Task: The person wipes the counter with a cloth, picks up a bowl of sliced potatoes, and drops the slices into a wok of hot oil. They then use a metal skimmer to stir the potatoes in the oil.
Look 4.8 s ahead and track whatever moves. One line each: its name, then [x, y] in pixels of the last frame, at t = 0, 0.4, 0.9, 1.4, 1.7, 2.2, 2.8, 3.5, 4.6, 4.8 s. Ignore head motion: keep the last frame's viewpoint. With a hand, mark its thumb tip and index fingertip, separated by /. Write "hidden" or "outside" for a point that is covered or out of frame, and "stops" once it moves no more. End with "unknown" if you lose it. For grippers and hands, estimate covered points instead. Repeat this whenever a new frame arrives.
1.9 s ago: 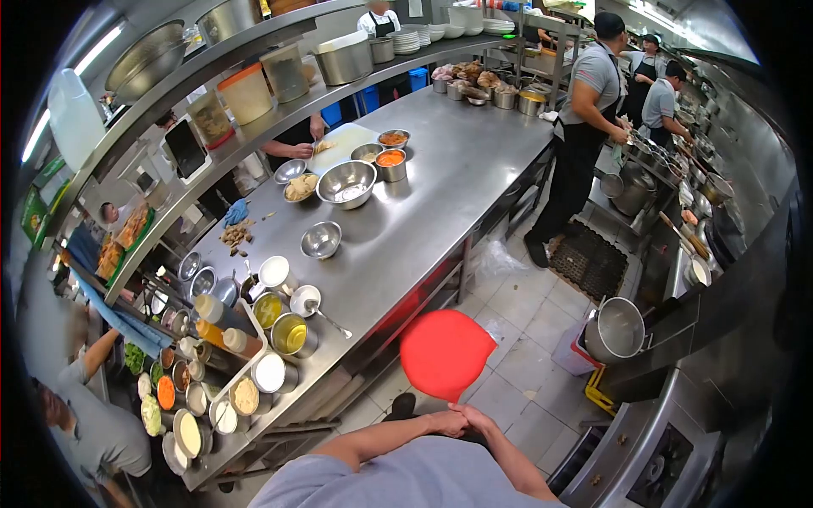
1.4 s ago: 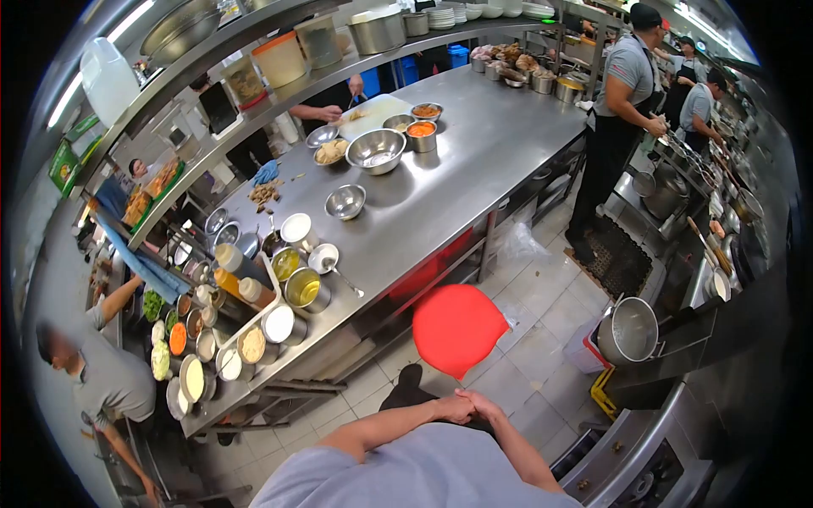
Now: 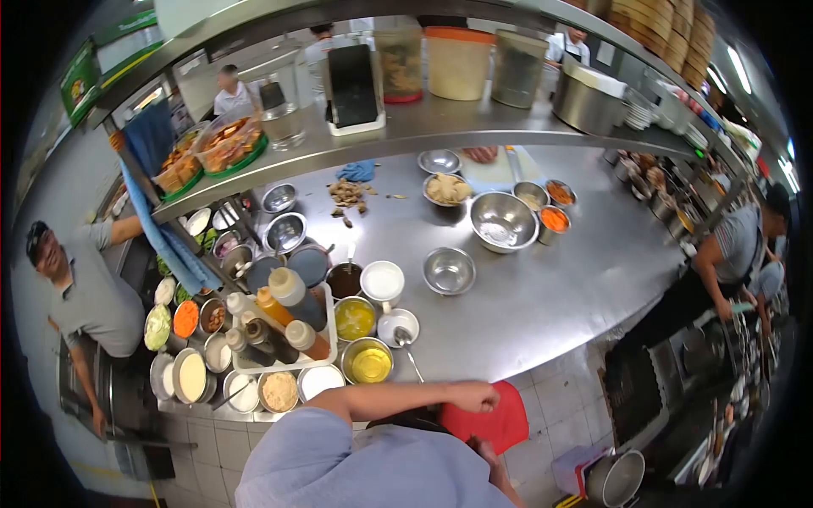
steel bowl of potato slices: [446, 190] [446, 190] [446, 190] [446, 190] [448, 191] [442, 196] [440, 183] [583, 482] hidden hidden
left hand: [487, 406]/[490, 404] [453, 272]/[456, 270] [438, 226]/[438, 226] [438, 207]/[437, 208] [438, 202]/[436, 203] [434, 204]/[432, 205] [425, 191]/[426, 192] [556, 475]/[563, 471] unknown
right hand: [471, 433]/[465, 436] [487, 450]/[484, 453] [482, 470]/[478, 472] [480, 479]/[476, 482] [483, 474]/[480, 477] [471, 488]/[468, 491] [467, 493]/[462, 495] outside unknown

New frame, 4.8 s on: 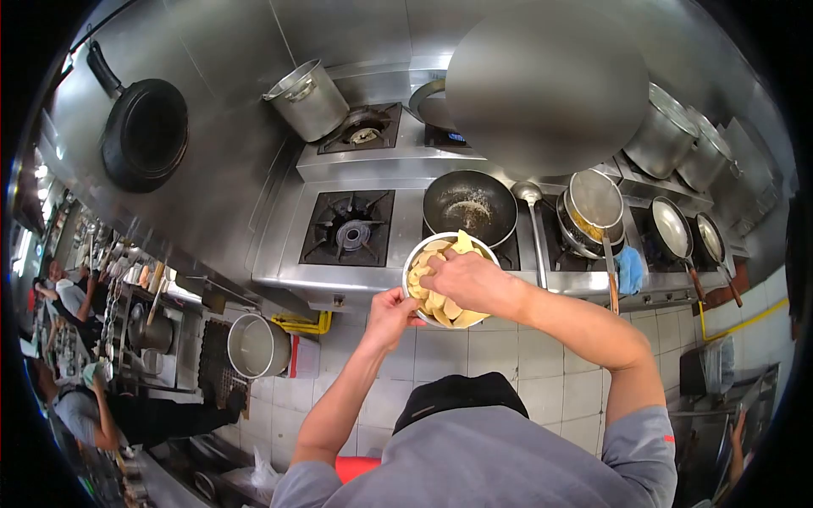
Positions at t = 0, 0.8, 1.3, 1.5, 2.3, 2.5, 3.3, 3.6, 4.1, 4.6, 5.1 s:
steel bowl of potato slices: [451, 281] [449, 174] [427, 194] [425, 197] [418, 203] [420, 202] [432, 196] [431, 190] [440, 176] [435, 167] [429, 176]
handful of potato slices: hidden [476, 85] [465, 108] [463, 109] [494, 107] [498, 112] [477, 87] stops
handful of potato slices: hidden hidden hidden hidden hidden hidden hidden hidden [452, 173] [491, 112] [488, 116]
left hand: [418, 297]/[421, 297] [426, 203]/[429, 202] [408, 226]/[410, 224] [407, 231]/[409, 229] [402, 237]/[404, 236] [403, 236]/[406, 236] [416, 229]/[417, 229] [419, 219]/[421, 221] [427, 200]/[429, 203] [424, 195]/[425, 198] [420, 205]/[421, 207]
right hand: [453, 284]/[434, 277] [474, 107]/[468, 98] [467, 120]/[461, 117] [466, 122]/[461, 120] [494, 115]/[496, 112] [500, 112]/[501, 112] [475, 103]/[472, 95] [447, 197]/[443, 171] [449, 174]/[452, 161] [485, 106]/[489, 103] [491, 109]/[489, 104]

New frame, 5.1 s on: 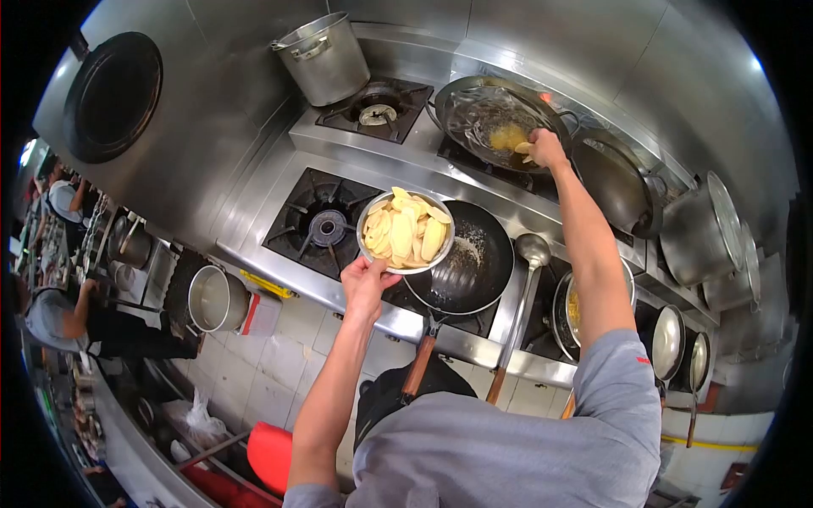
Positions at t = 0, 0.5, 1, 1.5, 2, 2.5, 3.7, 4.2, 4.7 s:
steel bowl of potato slices: [405, 231] [407, 238] [426, 222] [428, 201] [415, 213] [420, 227] [428, 205] [409, 219] [406, 238]
handful of potato slices: hidden hidden [439, 227] [519, 144] hidden hidden hidden hidden hidden
handful of potato slices: hidden hidden hidden hidden hidden hidden [539, 134] [532, 155] hidden
left hand: [386, 255]/[387, 258] [391, 258]/[388, 266] [405, 241]/[406, 246] [406, 222]/[408, 226] [394, 236]/[396, 239] [396, 247]/[394, 252] [407, 223]/[402, 231] [386, 242]/[383, 248] [380, 261]/[378, 267]
right hand: [533, 142]/[533, 134] [417, 244]/[407, 211] [440, 233]/[433, 216] [525, 139]/[528, 130] [511, 135]/[515, 128] [415, 243]/[386, 213] [543, 128]/[535, 122] [537, 141]/[537, 141] [541, 74]/[539, 75]

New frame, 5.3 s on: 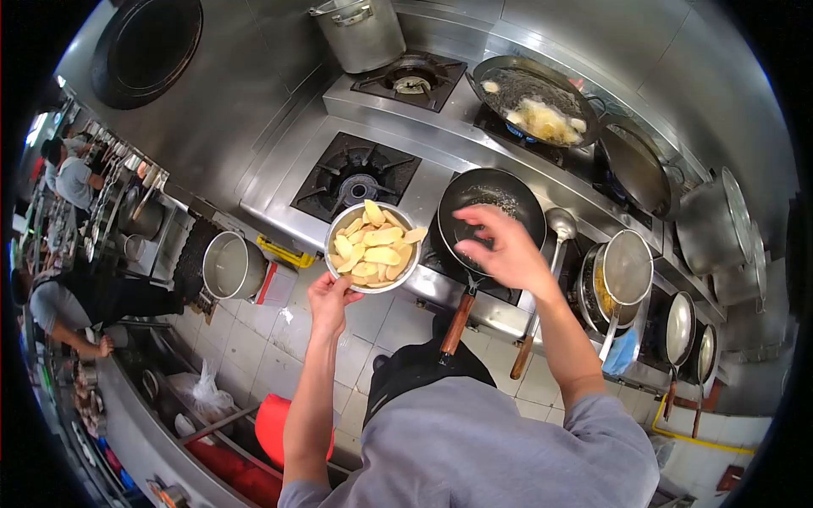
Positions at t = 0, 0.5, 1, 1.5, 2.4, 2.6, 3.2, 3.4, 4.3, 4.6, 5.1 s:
steel bowl of potato slices: [373, 246] [438, 188] [474, 151] [398, 176] [310, 221] [318, 206] [385, 145] [429, 130] [420, 139] [398, 159] [389, 179]
left hand: [350, 272]/[351, 274] [418, 210]/[420, 210] [453, 171]/[455, 172] [375, 200]/[377, 201] [292, 242]/[291, 246] [299, 226]/[298, 230] [362, 162]/[360, 165] [406, 144]/[402, 147] [397, 156]/[396, 160] [371, 173]/[366, 177] [365, 189]/[356, 195]
right hand: [465, 241]/[464, 214] [446, 192]/[431, 179] [534, 109]/[529, 103] [509, 63]/[513, 62] [299, 228]/[307, 196] [305, 212]/[318, 180] [379, 149]/[388, 133] [436, 118]/[441, 108] [548, 44]/[547, 42] [392, 140]/[391, 114] [382, 177]/[383, 159]

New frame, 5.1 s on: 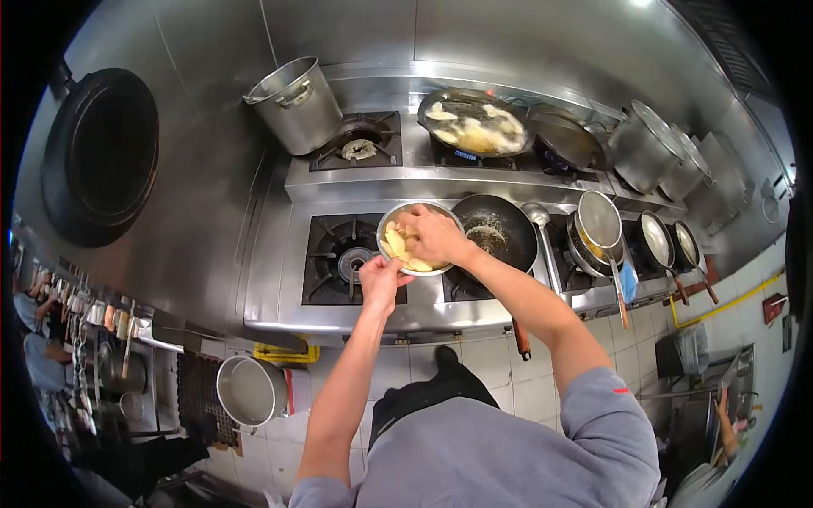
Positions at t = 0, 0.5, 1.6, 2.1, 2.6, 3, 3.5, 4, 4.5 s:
steel bowl of potato slices: [420, 237] [445, 195] [437, 216] [445, 219] [456, 189] [457, 180] [438, 200] [421, 215] [432, 229]
handful of potato slices: hidden hidden hidden hidden [467, 172] [468, 164] [493, 117] hidden hidden
left hand: [401, 255]/[397, 263] [427, 211]/[428, 216] [417, 233]/[415, 239] [425, 239]/[422, 244] [438, 207]/[439, 210] [440, 197]/[441, 199] [424, 221]/[423, 224] [406, 239]/[407, 242] [409, 249]/[408, 254]
right hand: [414, 238]/[407, 223] [452, 153]/[449, 147] [435, 237]/[431, 193] [442, 222]/[436, 199] [468, 169]/[462, 153] [465, 159]/[457, 146] [494, 118]/[490, 109] [497, 63]/[492, 56] [419, 246]/[412, 209]

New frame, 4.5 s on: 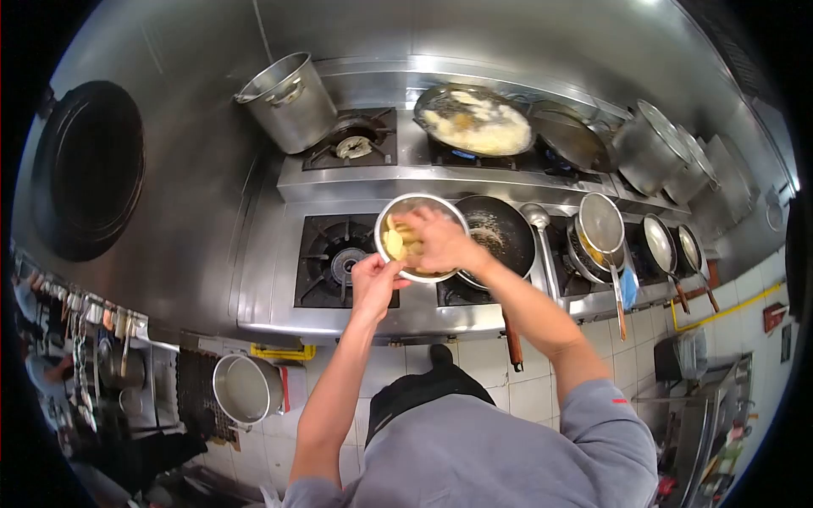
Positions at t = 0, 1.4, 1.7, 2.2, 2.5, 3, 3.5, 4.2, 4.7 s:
steel bowl of potato slices: [422, 237] [436, 225] [446, 211] [447, 204] [436, 217] [420, 240] [417, 232] [430, 253] [440, 205]
handful of potato slices: hidden [432, 210] [444, 191] [463, 172] [508, 147] hidden hidden hidden hidden
handful of potato slices: hidden hidden hidden hidden hidden hidden hidden [413, 262] [451, 175]
left hand: [398, 258]/[397, 263] [416, 247]/[417, 249] [426, 231]/[428, 233] [430, 225]/[431, 227] [418, 241]/[419, 244] [406, 266]/[406, 268] [398, 257]/[400, 260] [405, 267]/[400, 276] [422, 225]/[420, 229]
right hand: [408, 255]/[402, 216] [428, 217]/[427, 205] [437, 196]/[438, 188] [456, 177]/[456, 169] [498, 147]/[499, 139] [484, 92]/[484, 81] [430, 210]/[420, 187] [420, 263]/[411, 250] [450, 182]/[446, 175]

